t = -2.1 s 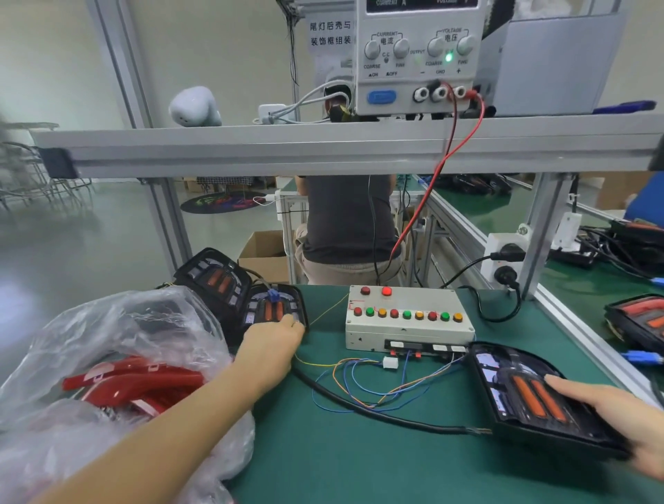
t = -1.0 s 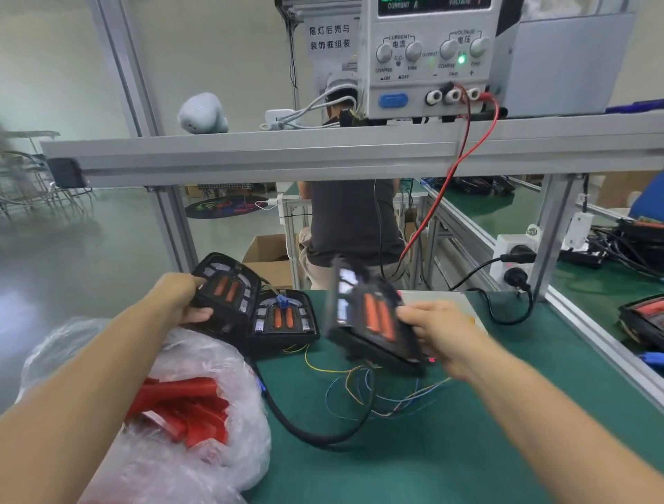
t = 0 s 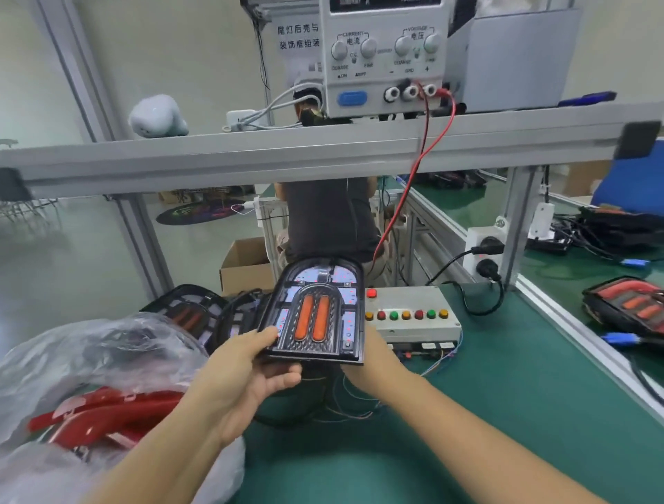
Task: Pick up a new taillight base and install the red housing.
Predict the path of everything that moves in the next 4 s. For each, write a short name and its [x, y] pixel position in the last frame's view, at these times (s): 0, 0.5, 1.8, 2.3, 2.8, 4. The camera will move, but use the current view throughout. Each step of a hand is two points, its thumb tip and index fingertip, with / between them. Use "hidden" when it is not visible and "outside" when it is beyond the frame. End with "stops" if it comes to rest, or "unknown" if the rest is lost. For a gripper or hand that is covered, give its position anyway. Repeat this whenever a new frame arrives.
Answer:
black taillight base with cable: [314, 314] [406, 364] [468, 395] [498, 419] hidden hidden
left hand: [280, 330]/[301, 332] [262, 340]/[287, 321] [197, 303]/[205, 305] [241, 427]/[291, 404] unknown
right hand: [341, 340]/[325, 329] [427, 340]/[395, 350] [476, 375]/[454, 395] [518, 386]/[497, 407] unknown

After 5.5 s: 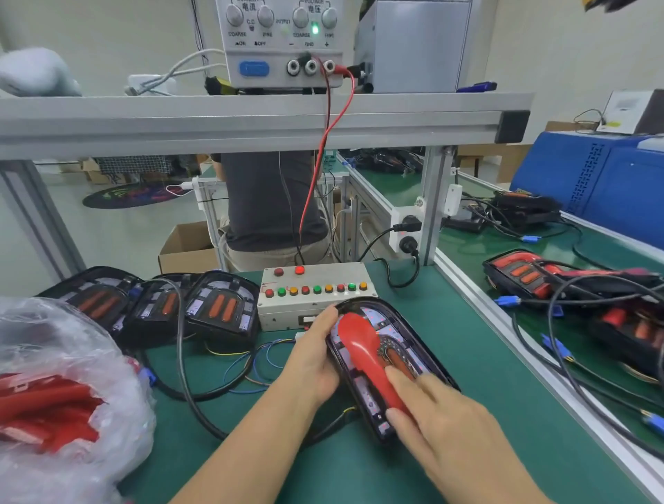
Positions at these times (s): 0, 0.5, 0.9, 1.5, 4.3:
black taillight base with cable: [392, 362] [388, 357] [386, 355] [378, 351] [385, 370]
curved red housing piece: [368, 356] [348, 352] [349, 351] [350, 356] [367, 368]
left hand: [342, 310]/[359, 315] [334, 307]/[354, 310] [329, 308]/[353, 310] [353, 323]/[339, 294] [149, 273]/[164, 265]
right hand: [390, 408]/[390, 381] [368, 437]/[379, 382] [376, 398]/[379, 372] [360, 417]/[367, 379] [395, 363]/[388, 356]

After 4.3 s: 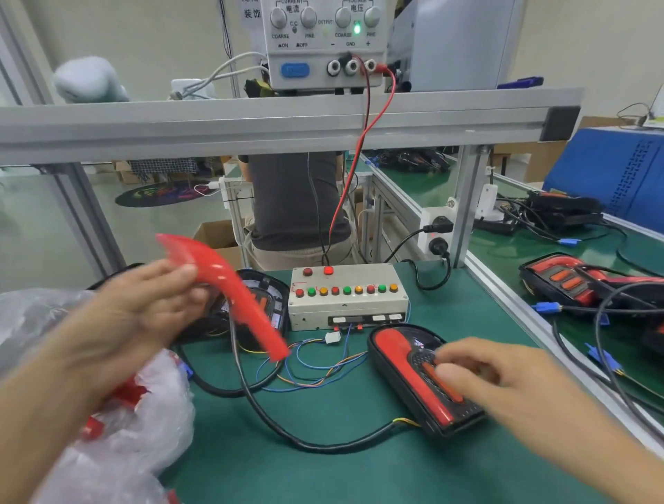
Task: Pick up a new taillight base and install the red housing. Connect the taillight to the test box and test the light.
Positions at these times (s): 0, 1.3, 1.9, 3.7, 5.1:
black taillight base with cable: [427, 376] [441, 388] [442, 395] [513, 333] [487, 355]
curved red housing piece: [409, 374] [398, 389] [394, 396] [472, 323] [451, 323]
curved red housing piece: [228, 287] [461, 359] [465, 369] [547, 319] [506, 344]
left hand: [195, 272]/[208, 264] [425, 316]/[408, 325] [424, 319]/[413, 319] [199, 376]/[246, 369] [376, 375]/[397, 360]
right hand: [440, 370]/[430, 362] [469, 395]/[461, 366] [473, 403]/[454, 389] [553, 292]/[515, 306] [388, 304]/[370, 314]

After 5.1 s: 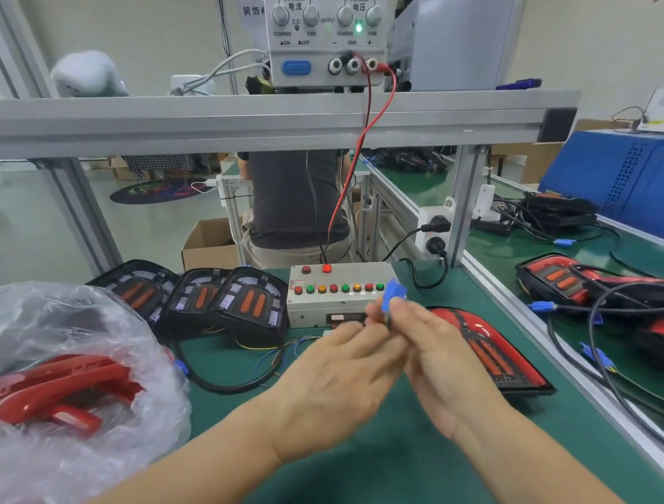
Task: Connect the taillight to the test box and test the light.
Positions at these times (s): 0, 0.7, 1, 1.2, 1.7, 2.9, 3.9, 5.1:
black taillight base with cable: [490, 355] [490, 355] [490, 355] [490, 355] [490, 355] [482, 352] [473, 347] [474, 352]
curved red housing piece: [448, 319] [448, 319] hidden hidden hidden [452, 348] [435, 343] [436, 346]
curved red housing piece: [504, 346] [504, 346] [504, 346] [504, 346] [504, 346] [494, 332] [500, 339] [501, 340]
white test connector with colored wires: hidden [334, 336] [341, 318] [356, 304] [364, 307] hidden [381, 339] [381, 339]
left hand: [375, 370]/[395, 356] [317, 333]/[322, 331] [331, 320]/[336, 319] [340, 306]/[348, 300] [350, 305]/[358, 300] [364, 333]/[378, 306] [293, 314]/[294, 282] [401, 301]/[379, 274]
right hand: [387, 301]/[369, 310] [411, 298]/[411, 285] [395, 309]/[385, 311] [386, 310]/[385, 316] [390, 308]/[390, 313] [475, 342]/[502, 369] [509, 317]/[461, 333] [505, 324]/[459, 342]

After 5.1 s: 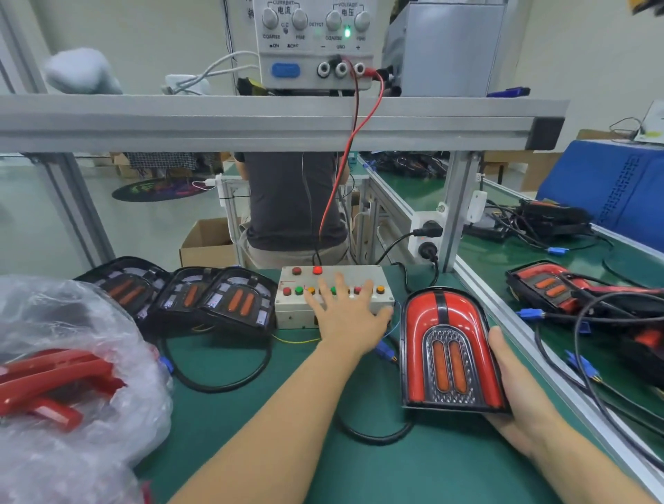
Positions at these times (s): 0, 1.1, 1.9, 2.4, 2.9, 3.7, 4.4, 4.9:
black taillight base with cable: [449, 355] [450, 355] [453, 355] [450, 355] [453, 355] [466, 362] stops
curved red housing piece: [417, 349] [415, 345] [416, 345] [415, 344] [418, 345] [435, 348] [436, 350] [435, 338]
curved red housing piece: [479, 345] [483, 347] [486, 348] [482, 348] [485, 347] [486, 340] [496, 366] [485, 340]
white test connector with colored wires: [369, 342] [369, 342] [369, 342] [369, 342] [369, 342] [357, 331] [346, 322] [355, 347]
left hand: [388, 304]/[368, 277] [378, 319]/[365, 283] [387, 314]/[366, 282] [365, 308]/[367, 286] [365, 304]/[366, 286] [372, 334]/[382, 328] [339, 324]/[352, 299] [444, 416]/[454, 357]
right hand: [488, 329]/[443, 346] [493, 328]/[448, 339] [495, 327]/[449, 340] [492, 326]/[448, 336] [495, 326]/[451, 336] [472, 324]/[483, 317] [455, 274]/[467, 294] [477, 346]/[489, 357]

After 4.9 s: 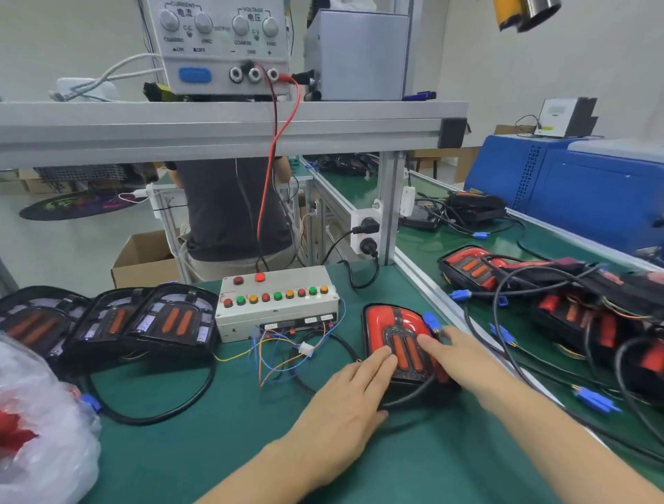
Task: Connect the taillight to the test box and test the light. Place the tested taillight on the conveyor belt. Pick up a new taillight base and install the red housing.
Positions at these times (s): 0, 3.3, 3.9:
black taillight base with cable: [176, 321] hidden [166, 275]
black taillight base with cable: [406, 348] [442, 268] [442, 268]

